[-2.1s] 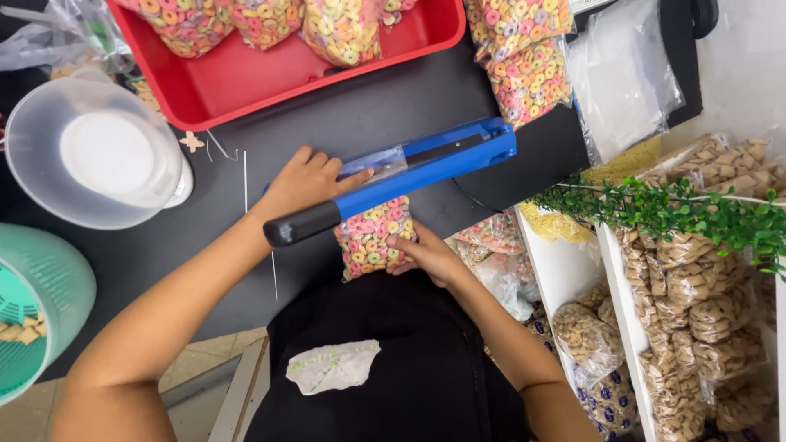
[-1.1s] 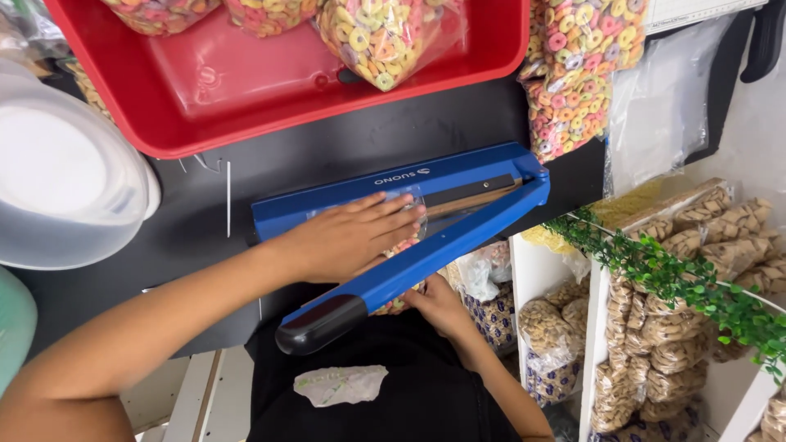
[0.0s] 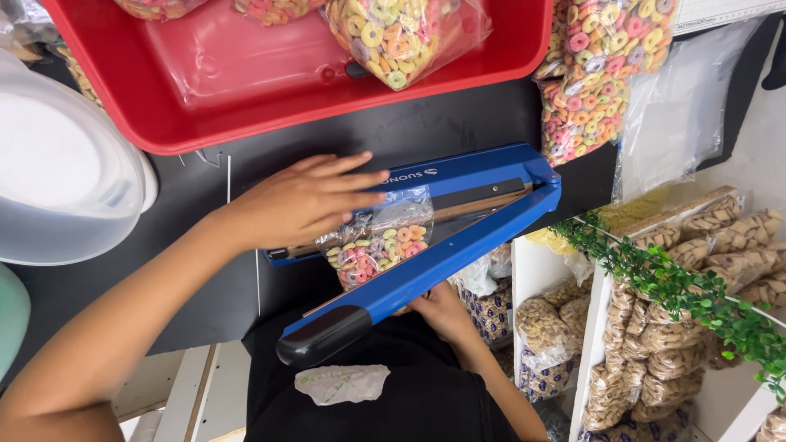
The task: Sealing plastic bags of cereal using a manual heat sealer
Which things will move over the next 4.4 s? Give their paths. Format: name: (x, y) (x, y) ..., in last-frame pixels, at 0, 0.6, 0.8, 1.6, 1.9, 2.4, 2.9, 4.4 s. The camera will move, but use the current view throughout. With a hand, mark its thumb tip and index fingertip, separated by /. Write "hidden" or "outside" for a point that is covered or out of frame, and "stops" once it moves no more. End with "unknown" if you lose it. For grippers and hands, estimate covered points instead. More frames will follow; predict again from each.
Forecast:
left hand: (348, 217)/(383, 201) (319, 215)/(335, 184) (323, 216)/(320, 204) (356, 220)/(353, 203) (358, 224)/(349, 210) (354, 220)/(351, 207) (350, 217)/(346, 197) (420, 201)/(423, 181)
right hand: (400, 294)/(399, 288) (399, 298)/(398, 292) (399, 300)/(398, 293) (393, 304)/(393, 289) (391, 308)/(391, 288) stops

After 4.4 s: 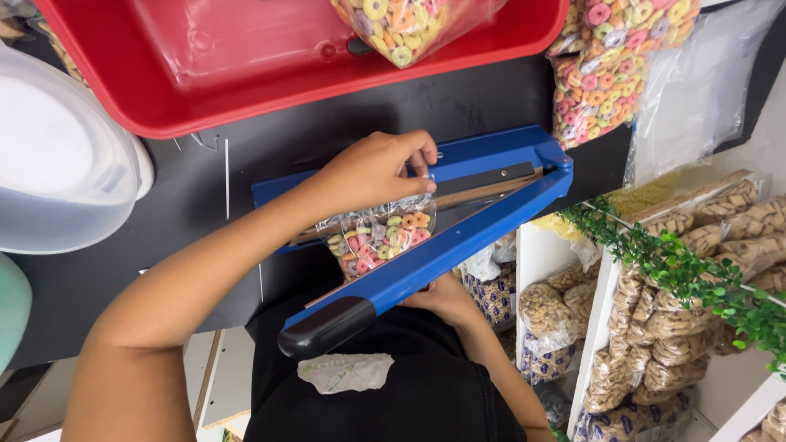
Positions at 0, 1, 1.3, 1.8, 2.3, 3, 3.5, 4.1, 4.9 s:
clear bag of colorful cereal rings: (383, 243) (397, 260) (401, 260) (381, 239) (387, 235) (384, 241) (380, 244) (382, 266) (387, 275)
left hand: (426, 186)/(430, 165) (415, 174)/(425, 184) (414, 174)/(425, 184) (423, 181)/(425, 182) (429, 186)/(429, 183) (348, 249)/(363, 238) (340, 232)/(324, 210) (332, 249)/(320, 230) (351, 272)/(336, 261)
right hand: (395, 298)/(395, 278) (405, 304)/(400, 243) (411, 298)/(443, 237) (341, 298)/(370, 231) (348, 268)/(358, 227) (362, 277)/(363, 239) (360, 277)/(366, 231) (432, 231)/(444, 216) (420, 243)/(425, 228)

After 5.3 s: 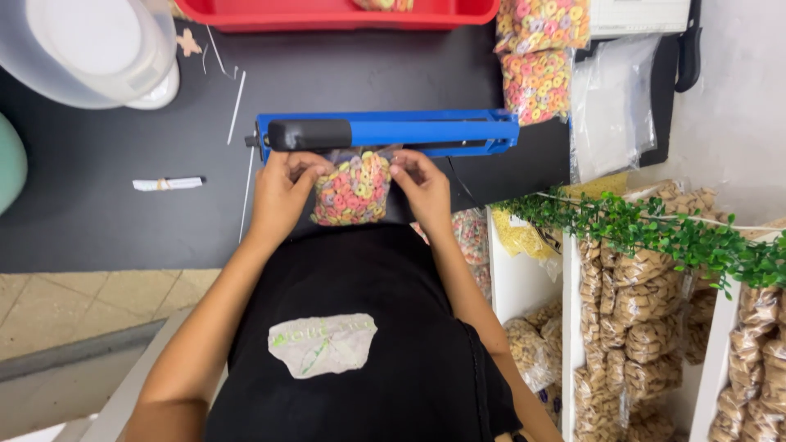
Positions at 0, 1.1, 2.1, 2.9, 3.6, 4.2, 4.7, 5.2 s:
clear bag of colorful cereal rings: (354, 187) (364, 181) (367, 192) (361, 193) (364, 182) (366, 178) stops
left hand: (321, 167)/(313, 153) (334, 171)/(311, 136) (327, 186)/(304, 176) (320, 178)/(326, 173) (305, 143)/(305, 146) (310, 158)/(316, 163) (309, 142)/(316, 149) (308, 135)/(310, 140)
right hand: (390, 169)/(394, 153) (403, 160)/(403, 153) (416, 183)/(416, 187) (408, 176)/(408, 178) (407, 134)/(408, 132) (405, 141)/(411, 130) (405, 134)/(409, 128) (403, 129)/(410, 129)

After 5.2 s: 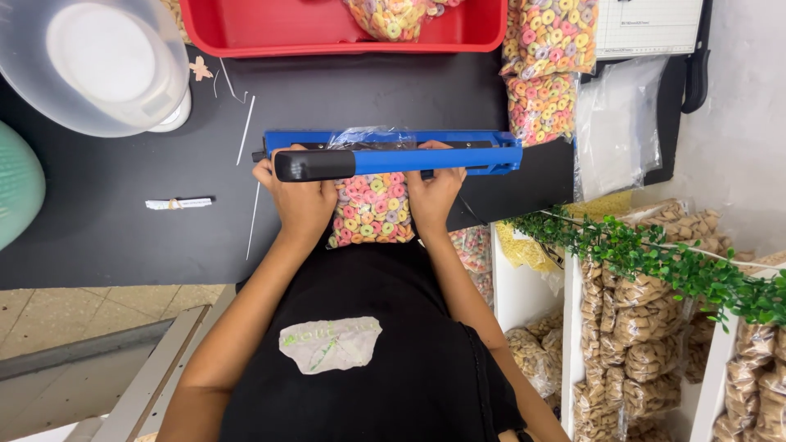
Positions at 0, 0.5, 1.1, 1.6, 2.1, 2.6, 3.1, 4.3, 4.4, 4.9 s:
clear bag of colorful cereal rings: (371, 198) (372, 196) (373, 196) (376, 196) (374, 197) (375, 198) (375, 197) (370, 174) (370, 174) (370, 184)
left hand: (316, 161)/(317, 166) (332, 163)/(335, 157) (335, 160)/(342, 152) (333, 164)/(338, 146) (333, 161)/(336, 143) (334, 164)/(354, 141) (331, 158)/(362, 140) (339, 145)/(373, 145) stops
right hand: (408, 155)/(415, 155) (412, 152)/(417, 155) (409, 151)/(419, 157) (410, 153)/(410, 145) (412, 154)/(413, 145) (410, 153)/(414, 153) (412, 153)/(414, 148) (415, 152)/(415, 140) (413, 162)/(416, 143) (386, 219)/(387, 205)

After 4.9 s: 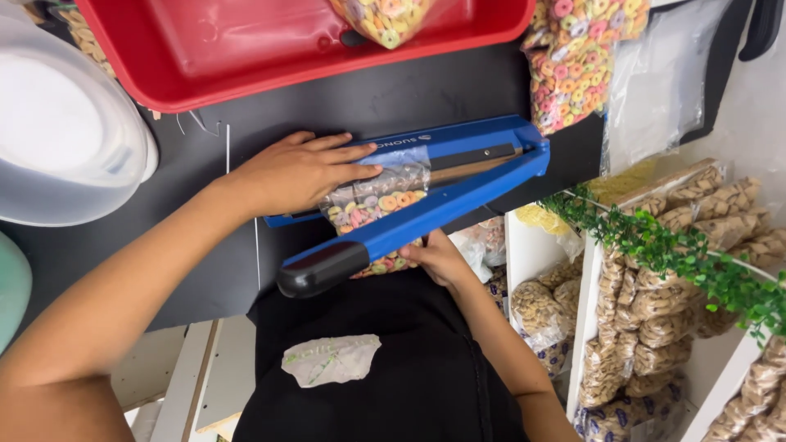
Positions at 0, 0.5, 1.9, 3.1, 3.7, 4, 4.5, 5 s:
clear bag of colorful cereal rings: (378, 212) (385, 234) (387, 227) (381, 222) (382, 219) (382, 214) (384, 233) (384, 232)
left hand: (333, 181)/(373, 175) (358, 203)/(385, 180) (361, 221)/(401, 185) (320, 166)/(311, 137) (309, 162)/(309, 144) (307, 153)/(326, 138) (392, 233)/(417, 192) (380, 209)/(414, 184)
right hand: (400, 246)/(399, 224) (394, 238)/(396, 208) (396, 234)/(392, 204) (398, 231)/(395, 212) (403, 230)/(399, 213) (403, 231)/(398, 214) (401, 233)/(398, 216) (397, 233)/(397, 220)

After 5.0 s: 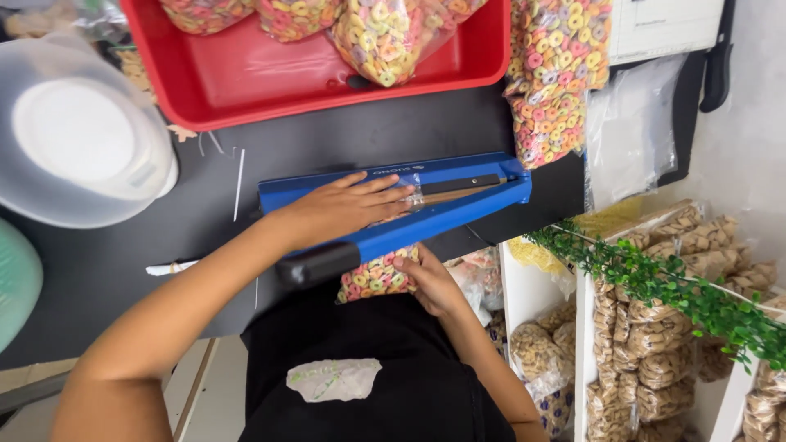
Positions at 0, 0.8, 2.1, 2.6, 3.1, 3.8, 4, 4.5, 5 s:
clear bag of colorful cereal rings: (378, 252) (373, 246) (375, 239) (382, 233) (385, 237) (376, 236) (372, 236) (378, 238) (375, 246)
left hand: (375, 228)/(407, 206) (388, 167)/(403, 154) (383, 185)/(373, 183) (388, 222)/(406, 202) (385, 230)/(424, 201) (390, 219)/(417, 181) (360, 174)/(384, 149) (366, 277)/(366, 219) (322, 226)/(317, 194)
right hand: (391, 253)/(392, 242) (389, 272)/(392, 277) (388, 278)/(390, 272) (391, 278)/(391, 267) (387, 264)/(392, 252) (386, 262)/(390, 250) (388, 264)/(390, 250) (389, 267)/(389, 245) (390, 266)/(393, 240)

